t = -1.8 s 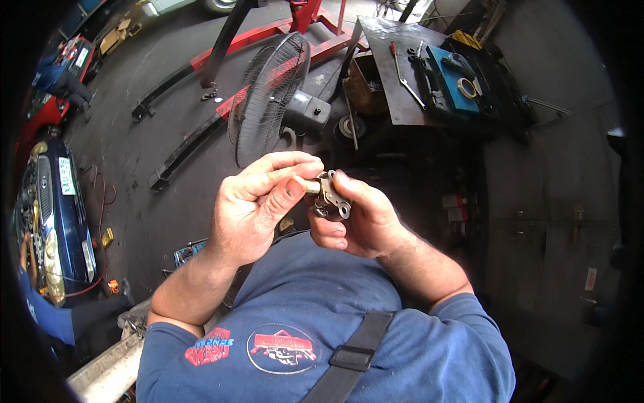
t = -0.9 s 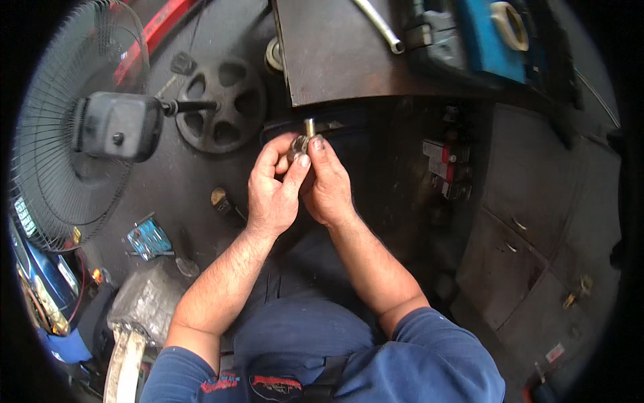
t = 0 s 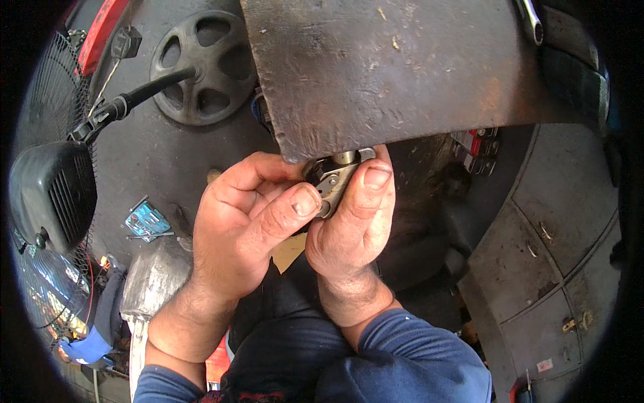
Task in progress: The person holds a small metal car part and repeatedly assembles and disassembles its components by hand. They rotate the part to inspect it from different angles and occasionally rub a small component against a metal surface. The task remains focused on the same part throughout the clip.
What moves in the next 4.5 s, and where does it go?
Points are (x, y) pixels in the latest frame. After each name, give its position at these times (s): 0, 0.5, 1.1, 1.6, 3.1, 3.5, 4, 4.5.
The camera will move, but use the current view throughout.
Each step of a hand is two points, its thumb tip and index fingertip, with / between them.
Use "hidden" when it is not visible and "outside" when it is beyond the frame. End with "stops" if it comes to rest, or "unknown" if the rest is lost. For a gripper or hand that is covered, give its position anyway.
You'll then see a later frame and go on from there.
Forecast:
metal timing chain tensioner: (335, 177) (349, 170) (351, 168) (335, 153) (328, 139) (328, 153) (328, 160) (335, 169)
left hand: (299, 195)/(302, 166) (335, 176)/(340, 130) (335, 187)/(313, 114) (317, 173)/(309, 147) (320, 159)/(307, 138) (317, 177)/(307, 149) (307, 166)/(305, 154) (316, 182)/(307, 163)
right hand: (378, 157)/(336, 141) (400, 151)/(356, 115) (400, 135)/(338, 105) (367, 130)/(352, 98) (346, 128)/(345, 119) (370, 135)/(326, 140) (369, 135)/(336, 126) (379, 144)/(338, 120)

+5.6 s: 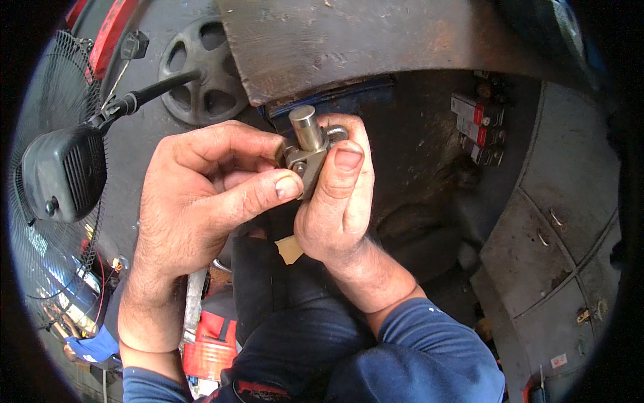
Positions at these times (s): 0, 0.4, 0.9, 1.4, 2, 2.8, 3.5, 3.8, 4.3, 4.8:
metal timing chain tensioner: (310, 154) (303, 140) (282, 153) (291, 184) (290, 224) (292, 275) (255, 301) (250, 315) (237, 360) outside
left hand: (290, 180)/(280, 152) (287, 155)/(278, 137) (274, 166)/(267, 140) (272, 208)/(267, 181) (275, 240)/(265, 200) (265, 272)/(261, 247) (130, 213)/(207, 188) (153, 222)/(244, 261) (133, 302)/(221, 330) outside
right hand: (331, 141)/(306, 128) (328, 123)/(303, 126) (298, 140)/(295, 129) (290, 189)/(300, 166) (304, 201)/(282, 203) (291, 227)/(260, 259) (232, 277)/(240, 279) (230, 283)/(225, 280) (225, 355)/(225, 350) outside

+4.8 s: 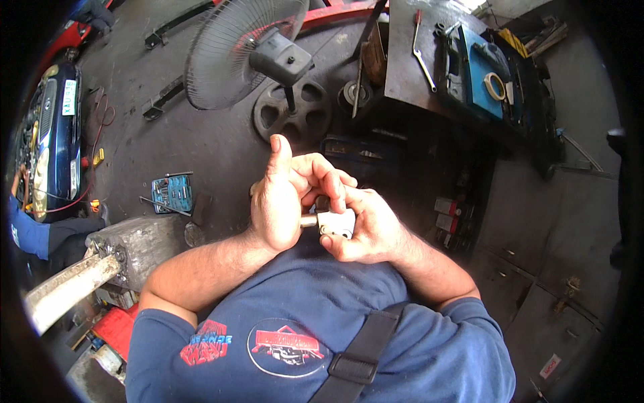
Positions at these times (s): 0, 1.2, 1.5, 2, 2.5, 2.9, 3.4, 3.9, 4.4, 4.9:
metal timing chain tensioner: (333, 222) (401, 219) (437, 230) (434, 167) (256, 239) (130, 246) (100, 240) (67, 146) (65, 104) (49, 103)
left hand: (260, 128)/(329, 179) (417, 140)/(416, 193) (452, 163)/(449, 202) (415, 130)/(449, 159) (203, 175)/(275, 174) (95, 227)/(130, 207) (76, 225)/(101, 203) (55, 147)/(73, 130) (57, 106)/(72, 91) (44, 107)/(53, 94)
right hand: (323, 236)/(308, 201) (399, 237)/(381, 200) (433, 237)/(418, 213) (446, 169)/(441, 150) (265, 241)/(237, 220) (137, 257)/(115, 248) (100, 242)/(89, 237) (66, 141)/(59, 144) (66, 100)/(58, 102) (51, 101)/(45, 101)

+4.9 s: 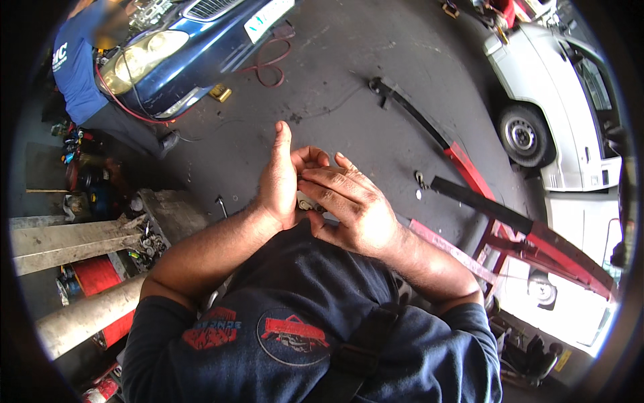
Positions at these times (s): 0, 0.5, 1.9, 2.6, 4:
metal timing chain tensioner: (307, 204) (277, 65) outside outside (359, 395)
left hand: (273, 125)/(322, 165) (244, 28)/(286, 45) outside outside outside
right hand: (318, 216)/(306, 190) (283, 71)/(270, 49) outside outside (349, 387)/outside

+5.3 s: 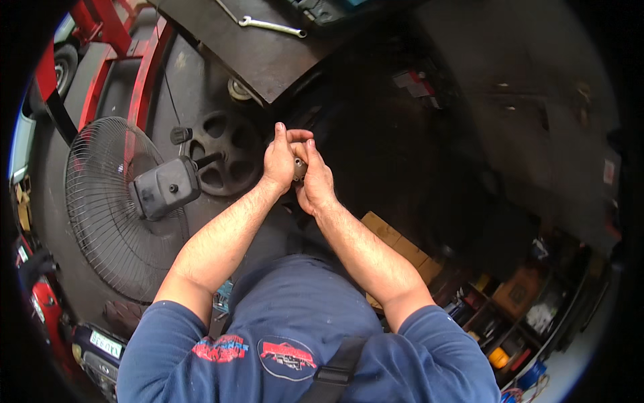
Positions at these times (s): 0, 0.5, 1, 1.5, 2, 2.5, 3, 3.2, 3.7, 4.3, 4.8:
metal timing chain tensioner: (300, 169) (291, 152) (291, 110) (287, 110) (290, 109) (290, 108) (293, 110) (291, 110) (290, 117) (290, 122) (288, 126)
left hand: (279, 124)/(310, 137) (256, 118)/(299, 120) (286, 122)/(281, 114) (278, 120)/(276, 116) (285, 109)/(282, 112) (284, 108)/(283, 112) (285, 111)/(284, 109) (282, 111)/(283, 110) (292, 130)/(281, 115) (290, 134)/(280, 121) (288, 138)/(281, 130)
right hand: (313, 144)/(298, 143) (292, 140)/(284, 148) (302, 102)/(288, 113) (299, 102)/(283, 112) (295, 101)/(285, 111) (297, 101)/(284, 110) (298, 103)/(291, 107) (293, 103)/(288, 105) (296, 112)/(285, 114) (298, 106)/(286, 122) (294, 113)/(284, 128)

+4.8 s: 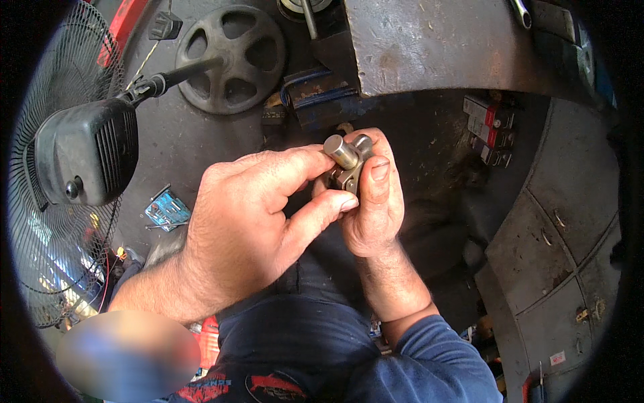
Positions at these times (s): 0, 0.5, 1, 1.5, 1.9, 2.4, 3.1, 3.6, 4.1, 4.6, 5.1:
metal timing chain tensioner: (348, 165) (341, 152) (347, 174) (348, 204) (349, 200) (365, 333) hidden hidden hidden hidden hidden
left hand: (335, 197)/(329, 165) (324, 174)/(313, 141) (319, 197)/(319, 174) (329, 222)/(327, 206) (328, 217)/(330, 203) (329, 345)/(342, 315) unknown
right hand: (384, 155)/(335, 147) (345, 161)/(342, 130) (379, 153)/(340, 139) (366, 191)/(342, 169) (366, 190)/(348, 166) (395, 269)/(319, 316) unknown

